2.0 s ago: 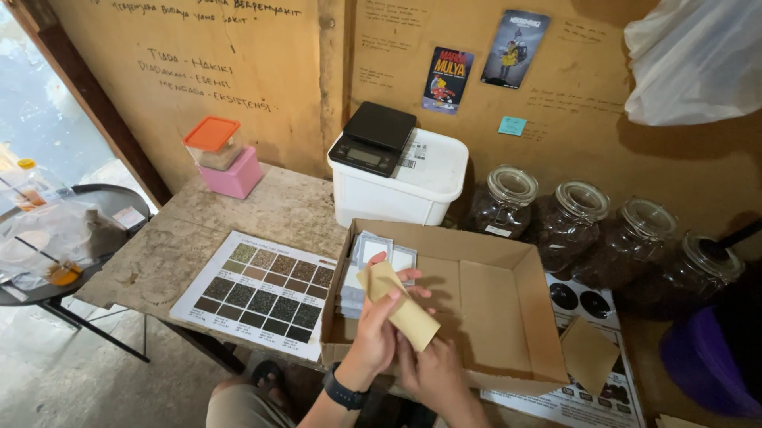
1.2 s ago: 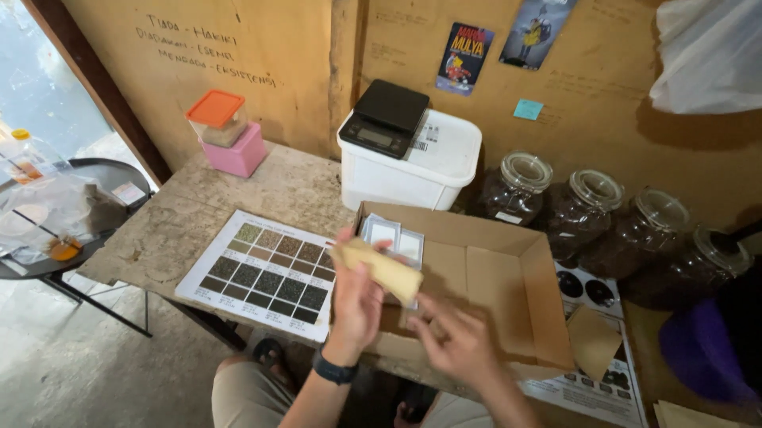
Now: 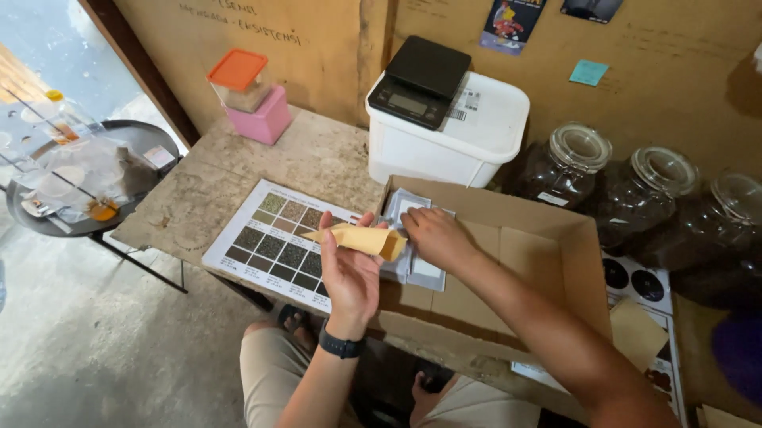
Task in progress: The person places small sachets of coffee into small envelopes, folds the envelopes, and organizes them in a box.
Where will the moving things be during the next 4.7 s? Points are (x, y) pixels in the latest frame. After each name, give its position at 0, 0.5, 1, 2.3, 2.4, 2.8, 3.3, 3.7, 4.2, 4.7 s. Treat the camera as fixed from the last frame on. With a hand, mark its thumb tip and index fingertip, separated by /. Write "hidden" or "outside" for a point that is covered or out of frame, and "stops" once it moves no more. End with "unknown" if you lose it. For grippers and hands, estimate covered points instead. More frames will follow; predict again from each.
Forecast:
brown paper envelope: (362, 240) (363, 237) (361, 236) (363, 238) (362, 238) (367, 240) (374, 243) (413, 220) (433, 242) (420, 251)
white coffee sachet: (441, 219) (439, 202) (433, 238) (414, 258) (407, 256) (402, 256) hidden hidden hidden hidden
left hand: (324, 234)/(330, 214) (326, 233)/(332, 213) (329, 231)/(332, 214) (331, 230)/(338, 214) (330, 230)/(338, 213) (331, 229)/(344, 213) (350, 227)/(358, 211) (401, 235)/(402, 224) (439, 273)/(427, 258) (415, 249)/(414, 237)
right hand: (412, 236)/(406, 221) (459, 192)/(453, 178) (442, 232)/(436, 198) (407, 259)/(409, 255) (413, 254)/(410, 255) (408, 258)/(404, 256) (385, 276)/(393, 259) (438, 229)/(456, 212) (436, 220)/(440, 225) (421, 237)/(418, 247)

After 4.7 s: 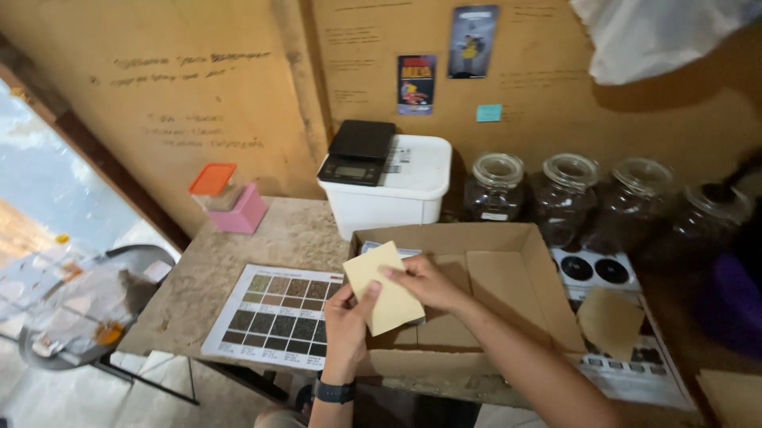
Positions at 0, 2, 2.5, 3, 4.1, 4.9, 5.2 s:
brown paper envelope: (383, 288) outside outside outside hidden hidden hidden
brown paper envelope: (611, 322) (611, 322) (616, 325) (617, 318) (449, 298) (395, 294) (398, 297)
left hand: (377, 286)/(377, 277) (322, 272)/(336, 281) (361, 290)/(364, 303) (359, 291)/(363, 308) (396, 313)/(409, 310) (407, 311)/(405, 309) (410, 312)/(407, 311)
right hand: (384, 277)/(386, 286) outside (603, 353)/(612, 328) (613, 339)/(615, 338) (490, 295)/(481, 290) (409, 327)/(408, 309) (413, 327)/(410, 310)

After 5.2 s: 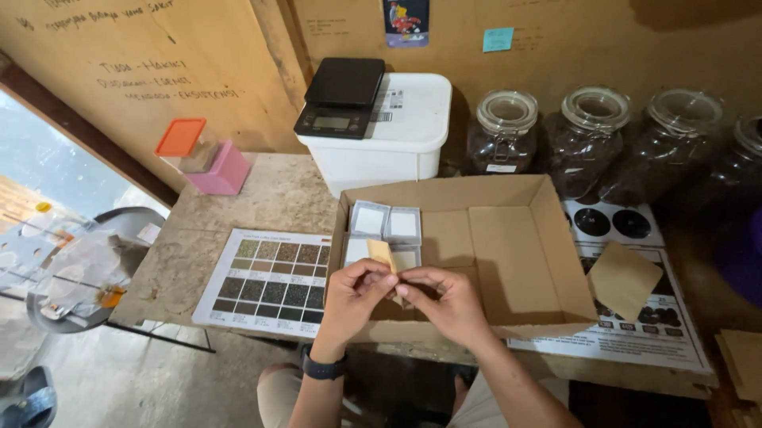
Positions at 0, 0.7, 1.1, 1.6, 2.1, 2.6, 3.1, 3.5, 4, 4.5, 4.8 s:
brown paper envelope: (383, 260) (367, 269) (377, 264) (358, 282) (362, 287) (363, 289) (333, 276) (329, 257) stops
white coffee sachet: (406, 258) (406, 258) (406, 258) (406, 258) (406, 258) (406, 258) (406, 258) (395, 268) (399, 265) (405, 239) (415, 225)
left hand: (395, 277)/(393, 275) (389, 280)/(395, 281) (354, 270)/(380, 252) (358, 284)/(340, 239) (369, 291)/(340, 239) (344, 289)/(333, 238) (324, 272)/(310, 243) (300, 253)/(307, 242) stops
right hand: (399, 292)/(396, 274) (406, 303)/(403, 282) (412, 296)/(402, 293) (385, 325)/(383, 311) (394, 332)/(394, 324) (392, 332)/(393, 326) (385, 322)/(373, 303) (400, 287)/(401, 274) (397, 285)/(398, 276) (414, 234)/(410, 223) (426, 228)/(417, 202)

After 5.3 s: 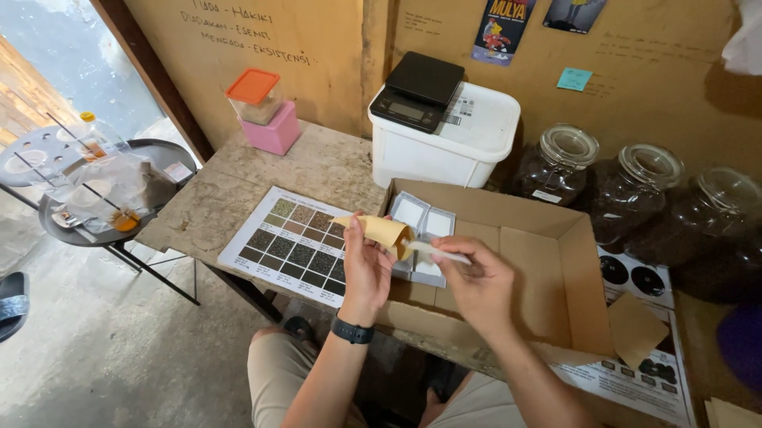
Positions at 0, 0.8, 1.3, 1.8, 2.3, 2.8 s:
brown paper envelope: (377, 232) (376, 233) (381, 235) (386, 239) (390, 240) (444, 239)
white coffee sachet: (437, 252) (424, 257) (418, 263) hidden hidden hidden
left hand: (351, 223)/(361, 218) (347, 225)/(358, 215) (357, 225)/(361, 212) (363, 227)/(369, 213) (377, 227)/(381, 213) (437, 253)/(431, 238)
right hand: (432, 256)/(441, 251) (428, 255)/(426, 257) (420, 253)/(413, 253) (418, 255)/(414, 252) (391, 272)/(404, 251) (468, 253)/(481, 239)

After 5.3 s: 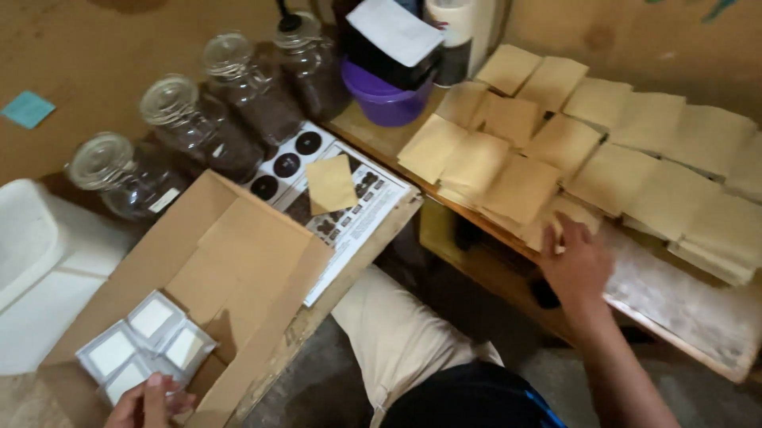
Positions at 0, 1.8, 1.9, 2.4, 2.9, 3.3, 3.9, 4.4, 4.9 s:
brown paper envelope: (568, 221) hidden hidden (528, 213) hidden hidden hidden hidden hidden
brown paper envelope: (331, 184) (343, 167) (343, 166) (348, 154) (202, 268) (176, 321) (133, 366) (131, 363) (89, 400)
left hand: (156, 373)/(177, 380) (204, 389)/(203, 394) (201, 368)/(200, 373) (195, 336)/(192, 342) (145, 366)/(162, 349) (143, 369)/(154, 362) (138, 371)/(138, 370) (149, 367)/(143, 367) (128, 396)/(126, 401)
right hand: (550, 228)/(557, 212) (373, 179)/(379, 195) (376, 176)/(372, 172) (375, 166)/(374, 155) (238, 248)/(219, 245) (205, 295)/(191, 290) (161, 371)/(137, 358) (167, 372)/(142, 358) (147, 390)/(151, 392)

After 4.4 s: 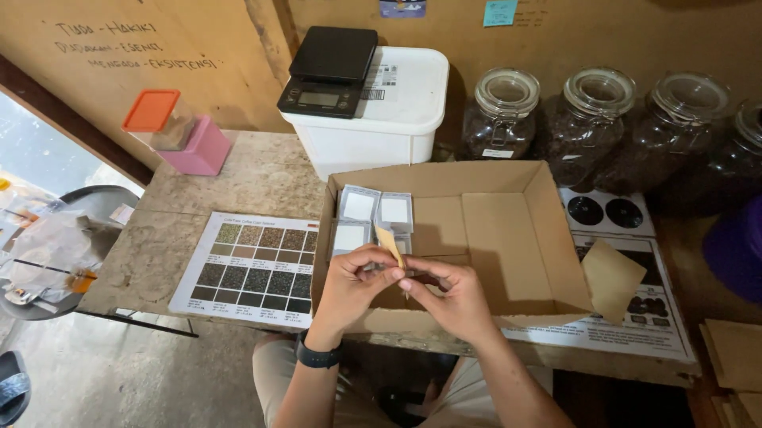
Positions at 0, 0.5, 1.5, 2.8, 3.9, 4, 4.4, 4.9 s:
brown paper envelope: (391, 250) (364, 253) (337, 281) (333, 285) (315, 269) (316, 267) (315, 269) (309, 268)
white coffee sachet: (400, 244) (400, 244) (400, 244) (400, 244) (396, 244) (412, 227) (406, 249) (365, 292)
left hand: (405, 272)/(401, 266) (386, 280)/(387, 285) (333, 290)/(311, 235) (310, 275)/(308, 247) (271, 261)/(289, 244) (273, 258)/(290, 242) (267, 261)/(288, 244) (266, 262)/(286, 245)
right hand: (405, 284)/(402, 257) (402, 293)/(402, 296) (375, 323)/(377, 304) (363, 336)/(361, 313) (403, 242)/(397, 239) (421, 215)/(412, 206) (399, 259)/(414, 245) (371, 297)/(366, 300)

